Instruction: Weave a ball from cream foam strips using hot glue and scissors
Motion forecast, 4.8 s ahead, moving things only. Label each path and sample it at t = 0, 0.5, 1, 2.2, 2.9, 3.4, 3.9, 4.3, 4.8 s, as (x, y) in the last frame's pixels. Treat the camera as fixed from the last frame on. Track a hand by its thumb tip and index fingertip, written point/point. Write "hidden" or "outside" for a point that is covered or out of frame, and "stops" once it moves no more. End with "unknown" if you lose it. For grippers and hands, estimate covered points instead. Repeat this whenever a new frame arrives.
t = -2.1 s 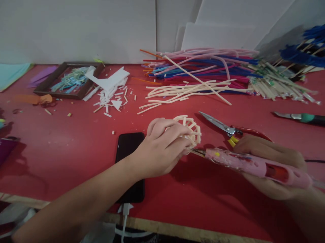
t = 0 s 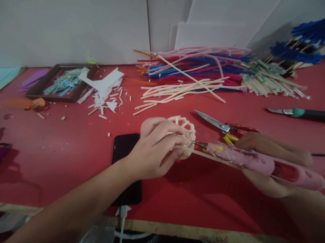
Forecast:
pink hot glue gun: (258, 163) (260, 162) (260, 159) (256, 166) (259, 162) (260, 162) (256, 158) (251, 157) (250, 130)
right hand: (241, 156)/(239, 158) (242, 156)/(241, 157) (242, 153)/(239, 154) (240, 158)/(235, 155) (241, 154)/(242, 156) (240, 152)/(241, 153) (238, 152)/(236, 152) (232, 151)/(230, 146) (262, 134)/(245, 124)

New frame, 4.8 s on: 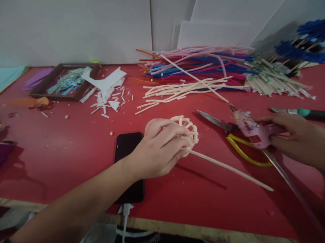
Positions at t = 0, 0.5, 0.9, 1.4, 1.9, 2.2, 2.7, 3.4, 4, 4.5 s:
pink hot glue gun: (253, 130) (259, 122) (264, 117) stops
left hand: (184, 147)/(188, 148) (183, 148)/(187, 148) (183, 147)/(187, 147) (179, 147)/(186, 147) (184, 149)/(188, 146) (183, 149)/(188, 149) (184, 152)/(188, 150) (185, 152)/(190, 151) (186, 152)/(189, 153) (190, 156)/(188, 153)
right hand: (265, 134)/(248, 124) (278, 109)/(258, 114) (218, 128)/(209, 113) (250, 133)/(231, 146) (202, 156)/(203, 155) (204, 148)/(203, 153) (207, 150)/(207, 154) (203, 150)/(204, 153) (202, 148)/(203, 151) (204, 147)/(204, 151)

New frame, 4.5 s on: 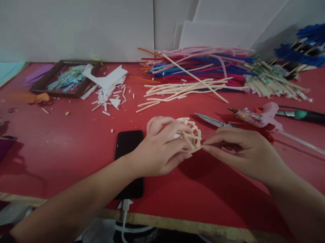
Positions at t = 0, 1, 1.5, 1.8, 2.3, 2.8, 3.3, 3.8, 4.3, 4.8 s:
left hand: (190, 154)/(188, 151) (183, 155)/(186, 151) (188, 151)/(188, 154) (187, 143)/(185, 145) (164, 110)/(151, 134) (140, 105)/(139, 99) (137, 94)/(138, 97) (182, 145)/(184, 142) (176, 141)/(183, 141) (178, 141)/(181, 143)
right hand: (203, 145)/(203, 149) (202, 153)/(196, 145) (202, 151)/(197, 145) (202, 149)/(199, 145) (201, 148)/(198, 142) (201, 149)/(198, 142) (200, 149)/(198, 142) (198, 150)/(194, 142) (201, 148)/(191, 152) (205, 146)/(193, 155)

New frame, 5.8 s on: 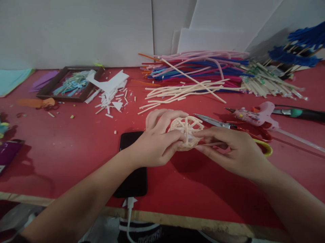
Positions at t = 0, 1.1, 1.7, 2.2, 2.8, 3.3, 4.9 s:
left hand: (179, 141)/(182, 142) (185, 148)/(187, 143) (183, 145)/(186, 145) (183, 145)/(186, 142) (182, 143)/(184, 144) (180, 141)/(180, 145) (179, 141)/(180, 144)
right hand: (197, 145)/(193, 138) (195, 145)/(188, 144) (196, 147)/(193, 152) (195, 143)/(190, 141) (193, 144)/(190, 143) (198, 145)/(197, 147) (266, 115)/(249, 113)

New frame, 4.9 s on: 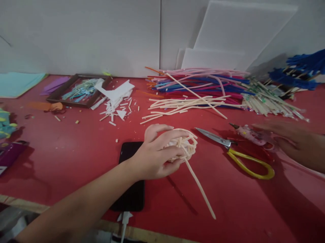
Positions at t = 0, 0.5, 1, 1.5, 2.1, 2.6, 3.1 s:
pink hot glue gun: (258, 138) (254, 152) (247, 178) (242, 179) (243, 180) (248, 179) (249, 176)

